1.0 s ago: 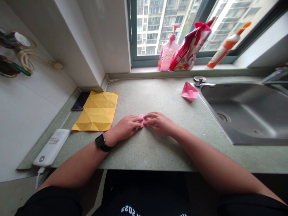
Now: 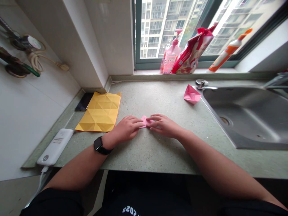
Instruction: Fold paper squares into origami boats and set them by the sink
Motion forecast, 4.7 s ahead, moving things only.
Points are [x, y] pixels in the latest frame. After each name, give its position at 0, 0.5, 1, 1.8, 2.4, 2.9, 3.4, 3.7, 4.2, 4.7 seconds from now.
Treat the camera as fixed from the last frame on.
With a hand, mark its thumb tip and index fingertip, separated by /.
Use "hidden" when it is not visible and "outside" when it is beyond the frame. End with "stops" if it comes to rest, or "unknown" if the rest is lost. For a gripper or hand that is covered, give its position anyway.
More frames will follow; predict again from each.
left hand: [139, 129]/[146, 128] [140, 131]/[142, 132] [140, 128]/[142, 127] [139, 123]/[142, 120] [138, 119]/[142, 113] [140, 117]/[140, 115] [143, 119]/[141, 114] [140, 119]/[142, 115] [140, 121]/[144, 115] [139, 123]/[146, 117]
right hand: [150, 130]/[146, 128] [158, 128]/[159, 130] [154, 127]/[149, 120] [152, 124]/[149, 122] [150, 122]/[147, 115] [150, 120]/[149, 116] [148, 120]/[149, 116] [150, 118]/[148, 116] [152, 120]/[148, 118] [153, 122]/[147, 121]

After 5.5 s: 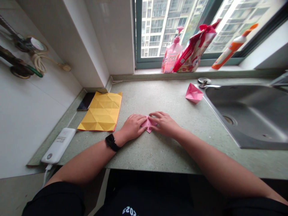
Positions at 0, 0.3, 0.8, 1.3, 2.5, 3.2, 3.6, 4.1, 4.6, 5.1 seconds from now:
left hand: [146, 127]/[149, 120] [146, 128]/[150, 121] [144, 134]/[148, 131] [143, 137]/[149, 135] [147, 129]/[145, 115] [146, 124]/[144, 126] [145, 124]/[145, 126] [146, 126]/[146, 128] [147, 127]/[146, 129] [149, 127]/[148, 127]
right hand: [149, 127]/[145, 119] [149, 128]/[146, 119] [149, 128]/[147, 118] [149, 130]/[146, 118] [152, 124]/[149, 120] [153, 122]/[150, 124] [151, 123]/[148, 127] stops

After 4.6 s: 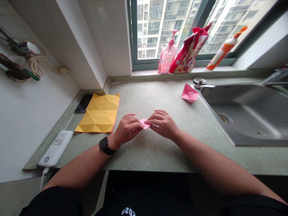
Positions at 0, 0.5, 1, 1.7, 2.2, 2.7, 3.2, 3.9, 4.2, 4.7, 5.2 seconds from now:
pink origami paper boat: [144, 124] [146, 123] [145, 123] [145, 119] [148, 109] [145, 112] [142, 117] [150, 119] [144, 123] [141, 124] [141, 124]
left hand: [144, 127]/[143, 129] [146, 128]/[145, 127] [145, 128]/[145, 129] [134, 117]/[133, 118] [127, 109]/[126, 111] [144, 129]/[142, 118] [140, 123]/[142, 122] [142, 124]/[141, 125] [142, 121]/[139, 127] [138, 120]/[137, 124] [141, 122]/[143, 117]
right hand: [147, 123]/[144, 126] [146, 124]/[145, 125] [146, 126]/[144, 126] [157, 113]/[153, 114] [169, 104]/[165, 105] [159, 112]/[156, 113] [155, 118]/[152, 119] [151, 121]/[149, 122] [151, 116]/[148, 113] [144, 128]/[142, 118] [143, 128]/[142, 118]

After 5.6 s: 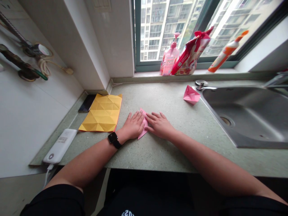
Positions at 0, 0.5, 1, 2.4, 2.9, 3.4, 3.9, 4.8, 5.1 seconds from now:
pink origami paper boat: [144, 125] [143, 126] [142, 125] [144, 126] [143, 123] [143, 122] [147, 121] stops
left hand: [143, 124]/[144, 115] [143, 118]/[143, 110] [144, 118]/[143, 110] [144, 118]/[145, 110] [140, 114]/[139, 107] [138, 117]/[139, 117] [145, 123]/[149, 114] [141, 120]/[142, 121] [140, 119]/[145, 115]
right hand: [144, 128]/[144, 117] [147, 128]/[143, 124] [146, 135]/[144, 139] [149, 123]/[144, 122] [147, 123]/[144, 119] [149, 122]/[145, 114] [150, 122]/[147, 111] [152, 121]/[150, 122] [151, 122]/[147, 121]

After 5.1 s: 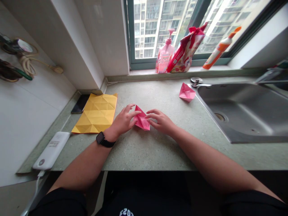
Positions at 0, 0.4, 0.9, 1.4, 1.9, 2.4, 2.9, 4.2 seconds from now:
pink origami paper boat: [142, 119] [141, 119] [141, 123] [138, 128] [142, 121] [144, 115] stops
left hand: [136, 119]/[141, 114] [134, 121]/[139, 113] [137, 118]/[141, 112] [134, 114]/[134, 108] [134, 112]/[135, 106] [148, 139]/[143, 127] [144, 127]/[143, 129] [148, 129]/[148, 129]
right hand: [147, 121]/[143, 120] [146, 121]/[142, 120] [147, 122]/[141, 119] [146, 125]/[139, 124] [150, 119]/[143, 116] [153, 116]/[147, 112] [153, 115]/[146, 113] [149, 121]/[146, 121]

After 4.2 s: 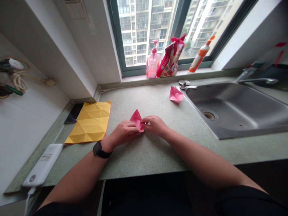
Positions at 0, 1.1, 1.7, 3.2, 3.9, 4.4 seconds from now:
pink origami paper boat: [137, 121] [158, 106] [198, 82] [185, 97] [185, 97] [181, 97]
left hand: [140, 133]/[141, 134] [137, 114]/[138, 114] [174, 105]/[177, 99] [178, 105]/[180, 107] stops
right hand: [142, 125]/[140, 126] [158, 105]/[157, 105] [201, 81]/[197, 79] [187, 96]/[183, 94] [186, 96]/[182, 94] [182, 98]/[179, 96]

